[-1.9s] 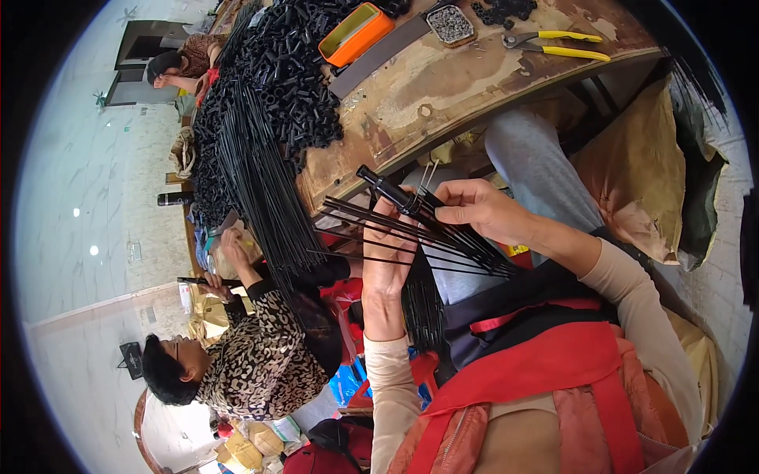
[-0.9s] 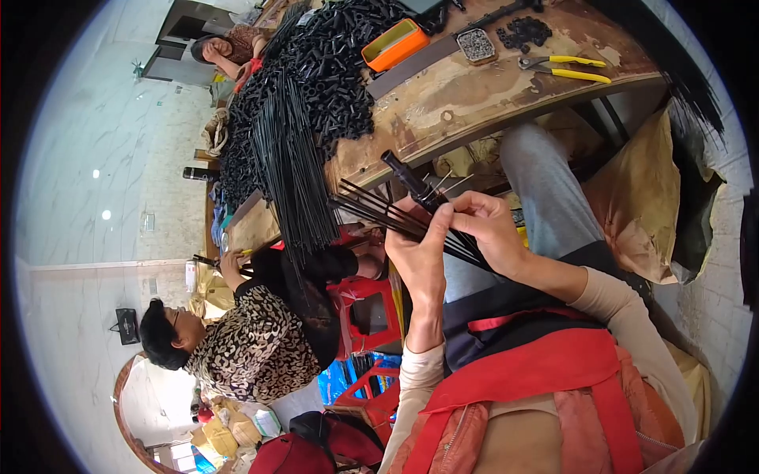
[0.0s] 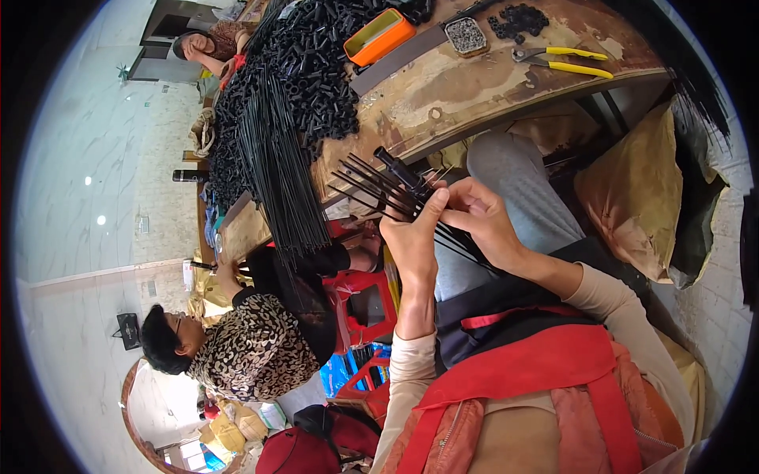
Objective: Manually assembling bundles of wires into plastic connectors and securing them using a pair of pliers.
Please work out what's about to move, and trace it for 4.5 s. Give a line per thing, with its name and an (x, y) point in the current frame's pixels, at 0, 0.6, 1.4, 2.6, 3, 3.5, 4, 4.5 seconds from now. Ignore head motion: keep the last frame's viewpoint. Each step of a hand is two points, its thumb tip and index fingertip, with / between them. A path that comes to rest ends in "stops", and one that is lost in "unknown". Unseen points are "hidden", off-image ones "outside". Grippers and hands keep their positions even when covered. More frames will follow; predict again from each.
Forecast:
bundle of black wire ribs with plastic connector: (417, 211) (418, 209) (432, 206) (452, 227) (454, 241) (457, 237) (447, 245) (449, 241)
yellow-handled pliers: (557, 60) (557, 60) (557, 60) (528, 226) (528, 238) (525, 229) (534, 255) (531, 258)
left hand: (443, 193)/(428, 179) (443, 194)/(436, 184) (451, 198)/(462, 192) (477, 231)/(488, 202) (489, 247)/(499, 217) (487, 248)/(497, 210) (478, 255)/(495, 222) (471, 252)/(491, 210)
right hand: (445, 210)/(446, 203) (451, 205)/(446, 200) (460, 207)/(440, 207) (532, 236)/(511, 212) (531, 253)/(509, 218) (549, 243)/(537, 212) (556, 268)/(542, 237) (547, 301)/(544, 274)

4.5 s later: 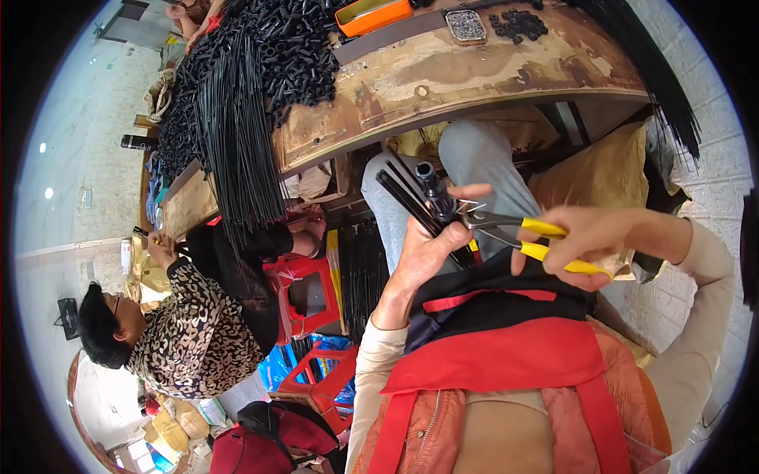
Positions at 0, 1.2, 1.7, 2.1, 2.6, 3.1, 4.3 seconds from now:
bundle of black wire ribs with plastic connector: (435, 214) (439, 206) (411, 207) (417, 206) (415, 209) (418, 205) (425, 203)
yellow-handled pliers: (525, 236) (531, 218) (502, 203) (490, 163) (479, 171) (482, 177) (503, 225)
left hand: (464, 225)/(478, 188) (472, 219)/(465, 213) (434, 199)/(437, 192) (451, 206)/(444, 214) (443, 207)/(440, 201) (447, 199)/(443, 200) (447, 209)/(463, 177)
right hand: (540, 278)/(530, 255) (527, 230)/(553, 236) (516, 207)/(479, 173) (507, 179)/(466, 147) (500, 179)/(460, 147) (513, 180)/(472, 155) (529, 257)/(507, 237)

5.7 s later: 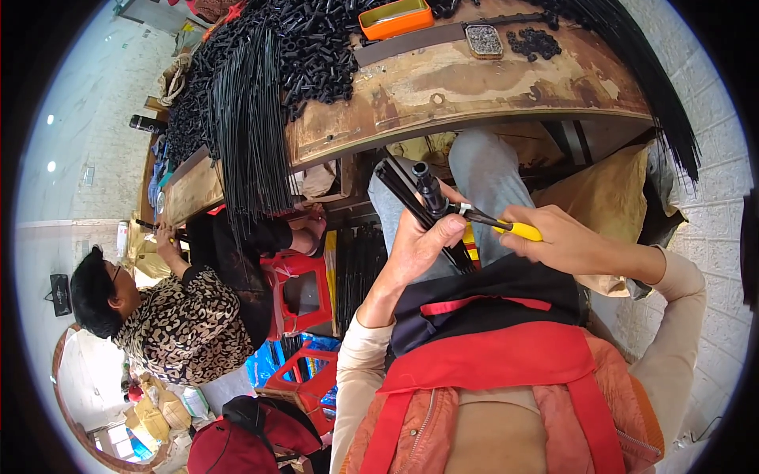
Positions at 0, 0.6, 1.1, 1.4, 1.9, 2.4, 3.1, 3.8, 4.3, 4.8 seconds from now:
bundle of black wire ribs with plastic connector: (432, 213) (435, 210) (436, 173) (441, 178) (436, 184) (424, 205) (436, 203) (439, 202) (436, 202) (432, 195)
yellow-handled pliers: (503, 224) (513, 222) (497, 55) (485, 50) (470, 18) (471, 131) (493, 142) (513, 175) (509, 177) (495, 191)
left hand: (462, 220)/(463, 210) (464, 216)/(456, 209) (456, 163)/(459, 151) (462, 167)/(465, 160) (455, 165)/(462, 160) (426, 181)/(437, 164) (425, 188)/(455, 159) (432, 187)/(467, 164) (429, 188)/(465, 164) (436, 187)/(461, 162)
right hand: (504, 241)/(512, 237) (502, 236)/(511, 250) (509, 62)/(505, 56) (502, 48)/(498, 45) (479, 32)/(481, 25) (453, 152)/(449, 157) (470, 169)/(456, 168) (475, 190)/(475, 183) stops

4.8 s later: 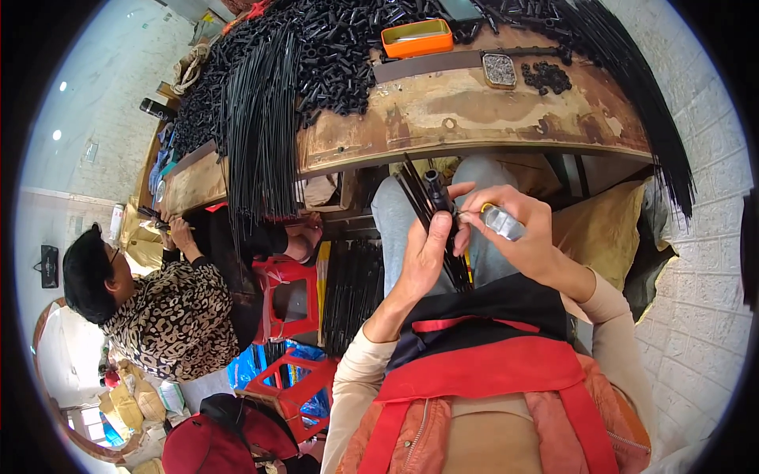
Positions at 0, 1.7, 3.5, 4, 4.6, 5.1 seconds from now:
bundle of black wire ribs with plastic connector: (439, 219) (423, 233) (429, 197) (424, 213) (445, 236) (444, 232)
yellow-handled pliers: (498, 220) (495, 252) (507, 108) (507, 87) (513, 219) (511, 214)
left hand: (444, 212)/(468, 190) (402, 220)/(450, 227) (414, 172)/(448, 191) (412, 191)/(448, 207) (440, 226)/(474, 204) (440, 223)/(476, 205)
right hand: (477, 220)/(477, 212) (497, 264)/(483, 256) (520, 120)/(517, 110) (519, 108)/(518, 103) (481, 231)/(478, 224) (478, 227)/(478, 211)

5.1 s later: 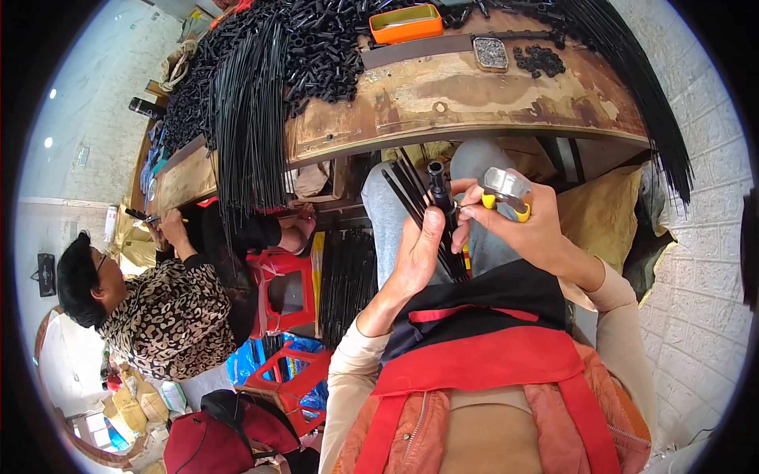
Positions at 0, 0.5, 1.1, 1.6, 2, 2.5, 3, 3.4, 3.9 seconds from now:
bundle of black wire ribs with plastic connector: (436, 217) (426, 211) (429, 211) (426, 208) (417, 183) (348, 189) (542, 215) (468, 208) (458, 243)
yellow-handled pliers: (505, 197) (489, 175) (509, 225) (513, 219) (477, 153) (504, 102) stops
left hand: (431, 207)/(469, 188) (414, 194)/(456, 167) (419, 202)/(458, 217) (419, 196)/(456, 207) (391, 151)/(421, 153) (256, 198)/(290, 169) (446, 224)/(471, 237) (458, 201)/(460, 182) (455, 234)/(446, 218)
right hand: (472, 211)/(471, 194) (485, 203)/(487, 196) (509, 233)/(516, 239) (520, 231)/(520, 230) (486, 170)/(485, 148) (508, 243)/(493, 222) (587, 219)/(596, 191) (473, 205)/(466, 171) (463, 251)/(466, 227)

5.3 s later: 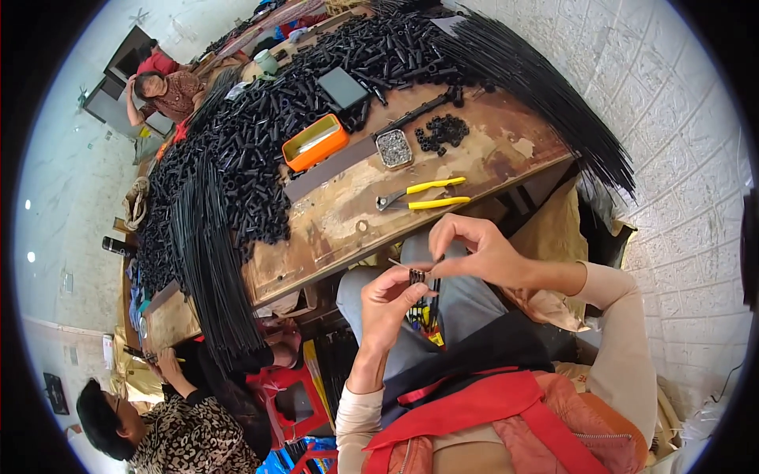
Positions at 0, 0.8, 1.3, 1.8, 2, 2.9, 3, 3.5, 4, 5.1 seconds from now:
bundle of black wire ribs with plastic connector: (425, 302) (430, 290) (424, 315) (423, 323) (427, 323) (439, 323) (433, 322) (427, 322) (433, 327) (374, 319)
small black plastic ring cap: hidden (432, 192) (434, 258) (425, 274) (440, 267) (450, 276) (441, 273) (434, 265) (447, 277) (323, 279)
left hand: (422, 287)/(421, 276) (433, 270)/(425, 265) (435, 288)/(434, 260) (432, 292)/(427, 278) (438, 289)/(433, 273) (442, 289)/(443, 281) (438, 289)/(440, 281) (431, 289)/(429, 280) (441, 293)/(435, 280) (346, 285)/(319, 266)
right hand: (437, 258)/(443, 250) (447, 193)/(436, 181) (449, 256)/(439, 250) (444, 279)/(437, 270) (449, 287)/(448, 270) (464, 284)/(460, 267) (459, 284)/(454, 267) (446, 279)/(444, 260) (454, 290)/(453, 271) (367, 309)/(368, 302)

